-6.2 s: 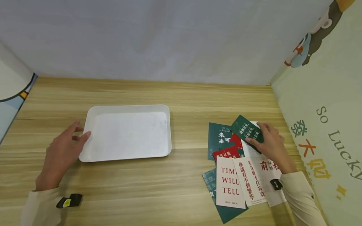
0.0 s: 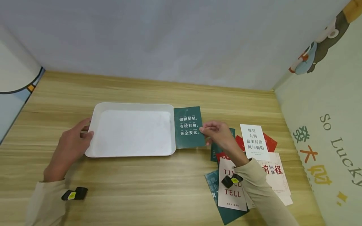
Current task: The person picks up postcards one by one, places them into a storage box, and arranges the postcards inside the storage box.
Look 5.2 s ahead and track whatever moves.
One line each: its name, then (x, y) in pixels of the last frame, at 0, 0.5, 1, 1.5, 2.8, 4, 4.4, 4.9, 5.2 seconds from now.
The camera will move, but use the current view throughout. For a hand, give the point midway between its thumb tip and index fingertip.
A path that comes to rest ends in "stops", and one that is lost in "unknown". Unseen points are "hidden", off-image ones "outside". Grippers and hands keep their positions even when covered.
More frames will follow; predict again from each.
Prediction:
green postcard with three lines of white text: (189, 127) (179, 128) (170, 128) (159, 128) (154, 130) stops
right hand: (197, 128) (187, 129) (179, 129) (168, 129) (165, 129) (211, 117) (226, 121) (244, 126) (249, 131)

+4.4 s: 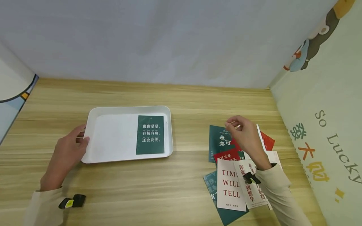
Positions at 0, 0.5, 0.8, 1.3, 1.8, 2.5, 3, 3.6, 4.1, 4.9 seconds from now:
white postcard with black Chinese text: (252, 142) (252, 142) (252, 142) (251, 142) (251, 142) (251, 142) (253, 142) (253, 143) (254, 141) (242, 134)
right hand: (221, 123) (241, 126) (246, 131) (250, 139) (248, 141) (249, 141) (255, 139) (257, 140) (257, 137) (247, 131)

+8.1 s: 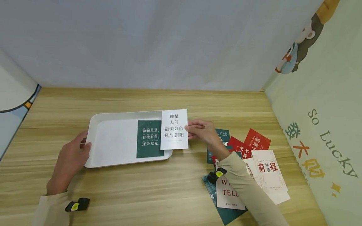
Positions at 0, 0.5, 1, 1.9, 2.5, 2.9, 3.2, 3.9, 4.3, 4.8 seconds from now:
white postcard with black Chinese text: (174, 129) (163, 130) (154, 134) (150, 135) (151, 137) stops
right hand: (184, 126) (172, 126) (162, 129) (159, 131) (161, 131) (169, 126) (176, 128) (200, 126) (216, 129) (232, 135)

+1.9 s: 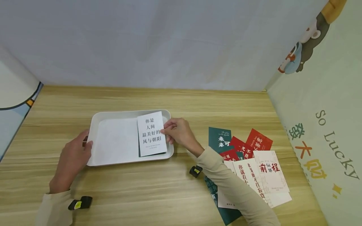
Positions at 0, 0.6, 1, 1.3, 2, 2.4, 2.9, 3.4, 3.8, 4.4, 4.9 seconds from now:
right hand: (161, 130) (163, 130) (171, 125) (178, 127) (202, 126) (217, 129) (234, 135) (252, 141) (266, 148) (269, 156) (266, 160)

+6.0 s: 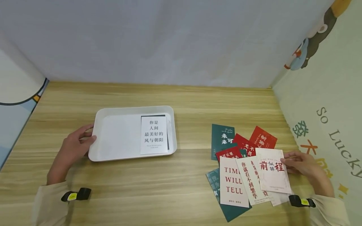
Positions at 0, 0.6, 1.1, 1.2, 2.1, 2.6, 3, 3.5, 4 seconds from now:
cream postcard with large red 前程 characters: (273, 170) (274, 167) (264, 158) (261, 157) (235, 141) (218, 135) (204, 133) (189, 132) (177, 131)
right hand: (274, 157) (275, 153) (267, 145) (265, 144) (242, 130) (225, 123) (211, 121) (197, 119) (185, 118)

